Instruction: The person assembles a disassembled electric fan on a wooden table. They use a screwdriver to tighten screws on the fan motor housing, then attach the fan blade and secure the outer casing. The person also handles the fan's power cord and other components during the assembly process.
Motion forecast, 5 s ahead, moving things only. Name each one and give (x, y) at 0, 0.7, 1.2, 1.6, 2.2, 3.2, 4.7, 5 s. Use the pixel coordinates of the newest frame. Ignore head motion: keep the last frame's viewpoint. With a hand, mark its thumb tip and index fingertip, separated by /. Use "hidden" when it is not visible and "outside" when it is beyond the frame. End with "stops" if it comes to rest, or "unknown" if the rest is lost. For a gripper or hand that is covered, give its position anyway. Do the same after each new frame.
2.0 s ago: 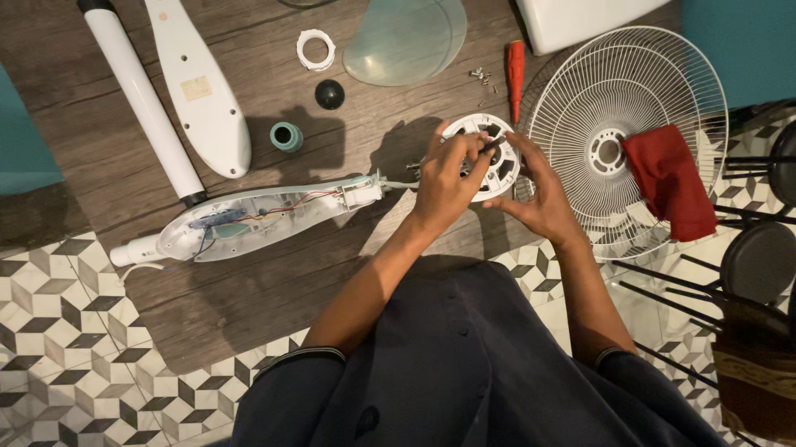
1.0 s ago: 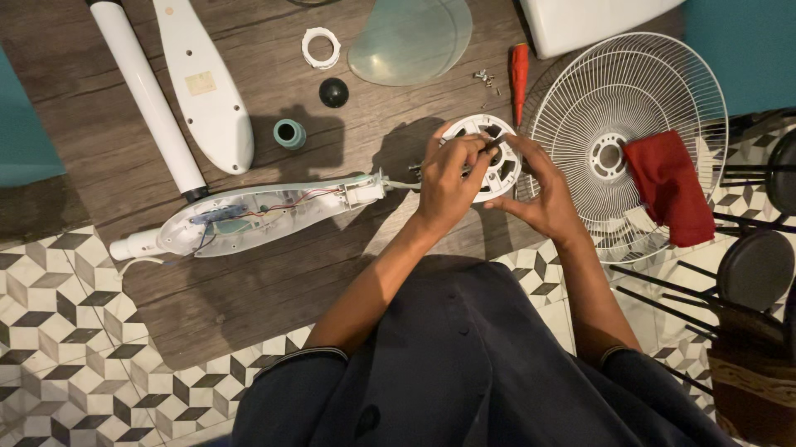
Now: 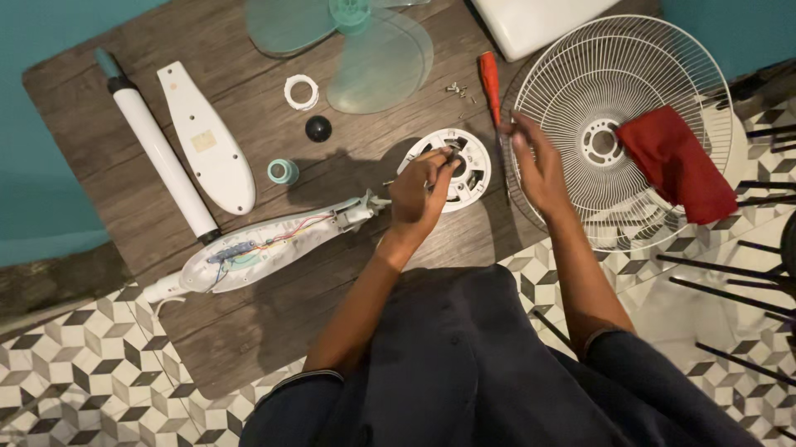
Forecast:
red-handled screwdriver: (494, 107) (489, 94) (509, 85) (636, 69) (638, 131) (593, 140) (575, 148) (568, 151)
right hand: (511, 139)/(514, 112) (485, 96)/(501, 97) (505, 93)/(517, 81) (650, 67)/(724, 40) (626, 131)/outside (572, 146)/(741, 98) (558, 161)/(612, 119) (552, 161)/(598, 108)

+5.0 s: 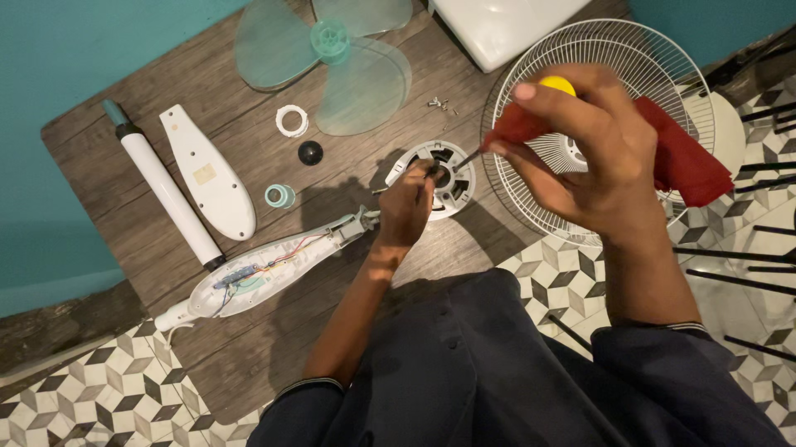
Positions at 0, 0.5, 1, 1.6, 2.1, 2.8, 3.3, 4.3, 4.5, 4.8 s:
right hand: (501, 142)/(519, 85) (502, 143)/(519, 84) (500, 145)/(524, 89) (507, 153)/(539, 89) (516, 140)/(537, 87) (514, 134)/(537, 83) (515, 145)/(538, 86) (537, 138)/(541, 88) (515, 138)/(537, 87) (522, 140)/(542, 87)

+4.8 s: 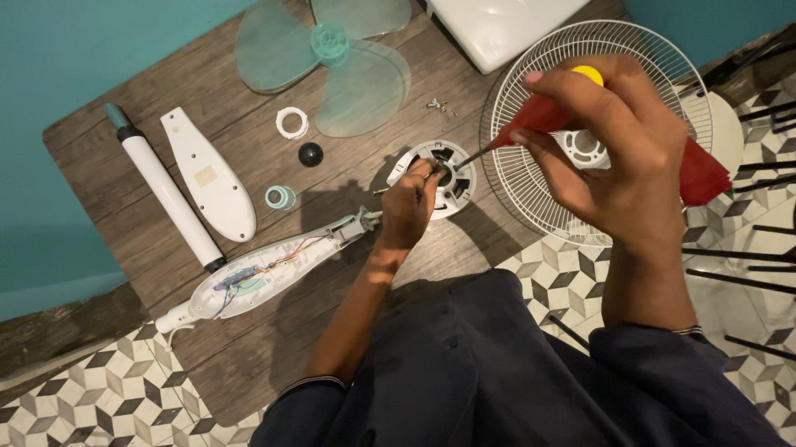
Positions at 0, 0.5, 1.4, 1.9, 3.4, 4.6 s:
red-handled screwdriver: (520, 124) (515, 130) (566, 64) (465, 82) (476, 110) (476, 110)
round white fan motor housing: (440, 179) (438, 180) (436, 179) (436, 177) (445, 171) (440, 163)
left hand: (440, 176)/(422, 182) (438, 177)/(418, 182) (436, 175)/(416, 182) (433, 178)/(429, 169) (465, 208)/(434, 138) (469, 209)/(432, 138)
right hand: (521, 136)/(539, 82) (525, 140)/(542, 85) (592, 49)/outside (457, 73)/(470, 28) (453, 162)/(445, 154) (458, 148)/(452, 142)

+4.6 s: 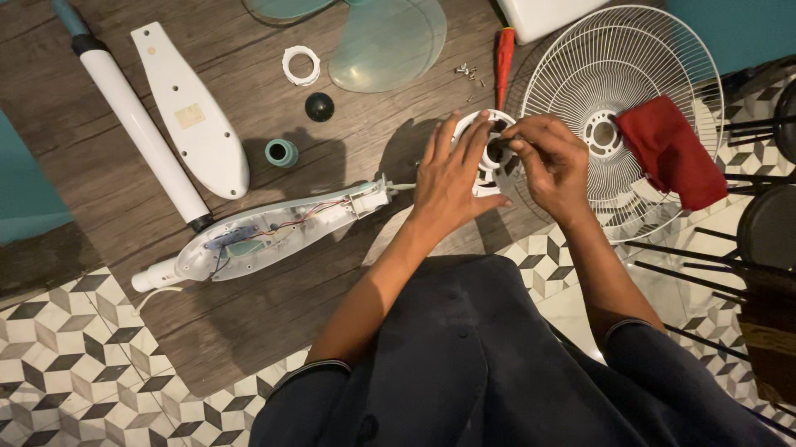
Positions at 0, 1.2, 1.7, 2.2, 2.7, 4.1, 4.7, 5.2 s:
left hand: (505, 205)/(484, 124) (497, 203)/(490, 124) (494, 202)/(487, 126) (493, 203)/(490, 127) (490, 202)/(488, 126) (490, 161)/(483, 144) (480, 152)/(484, 135) (481, 152)/(484, 142)
right hand: (513, 141)/(508, 134) (510, 142)/(503, 134) (514, 141)/(507, 131) (512, 143)/(508, 135) (515, 145)/(511, 136) (506, 152)/(499, 140) (494, 147)/(493, 129) (459, 202)/(501, 115)

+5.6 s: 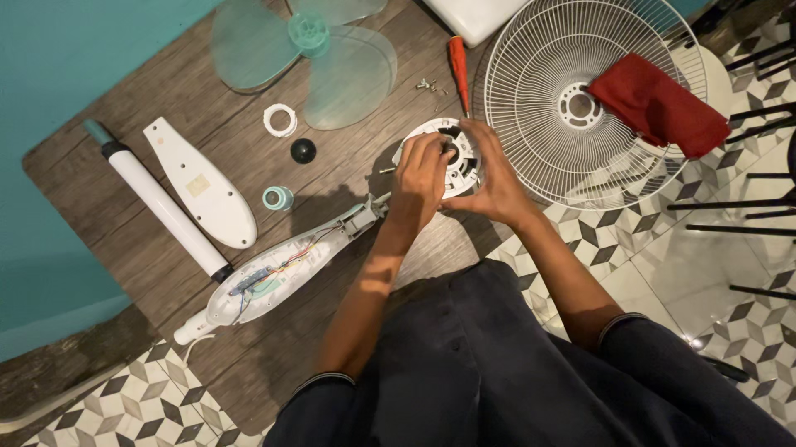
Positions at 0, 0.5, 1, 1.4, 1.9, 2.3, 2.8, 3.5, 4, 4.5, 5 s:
red-handled screwdriver: (463, 91) (463, 91) (468, 78) (463, 64) (476, 42) outside (659, 42) (665, 47) (558, 39) (447, 12) (448, 13)
left hand: (448, 154)/(444, 141) (452, 154)/(447, 143) (455, 156)/(448, 146) (459, 161)/(454, 148) (458, 168)/(455, 154) (462, 170)/(460, 155) (466, 165)/(461, 151) (465, 164)/(460, 150) (464, 162)/(459, 148) (456, 157)/(452, 152) (454, 152)/(450, 142)
right hand: (442, 207)/(461, 122) (458, 199)/(474, 124) (467, 80)/(478, 64) (452, 84)/(468, 70) (468, 55)/(477, 35) (658, 12)/outside (638, 77)/outside (658, 68)/(777, 23) (541, 34)/outside (434, 43)/(432, 29) (443, 54)/(443, 38)

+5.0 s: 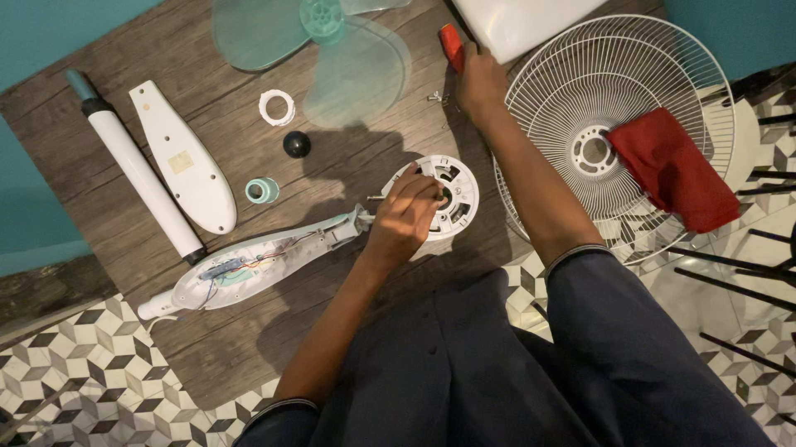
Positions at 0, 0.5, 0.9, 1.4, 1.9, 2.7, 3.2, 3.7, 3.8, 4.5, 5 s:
red-handled screwdriver: (458, 65) (479, 109) (479, 109) (479, 109) (479, 109) (479, 109) (479, 109) (479, 109) (479, 109) (478, 92) (470, 72)
round white fan motor housing: (442, 196) (446, 197) (447, 205) (451, 209) (453, 213) (451, 213) (451, 211) (451, 210) stops
small metal screw: hidden hidden (463, 104) (507, 193) (471, 234) (452, 239) (455, 236) (454, 232) (454, 232) hidden hidden
left hand: (443, 200)/(441, 191) (444, 204)/(444, 196) (448, 209)/(444, 197) (452, 213)/(449, 199) (456, 217)/(453, 203) (450, 215)/(452, 205) (453, 213)/(452, 205) (451, 213)/(452, 203) (451, 213)/(451, 203) (454, 215)/(450, 202) (448, 210)/(448, 197)
right hand: (461, 69)/(465, 51) (442, 93)/(447, 91) (464, 103)/(468, 99) (510, 195)/(513, 187) (473, 240)/(475, 228) (455, 247)/(459, 234) (461, 243)/(462, 231) (457, 238)/(464, 232) (457, 238)/(464, 232) (477, 92)/(488, 80) (470, 73)/(478, 59)

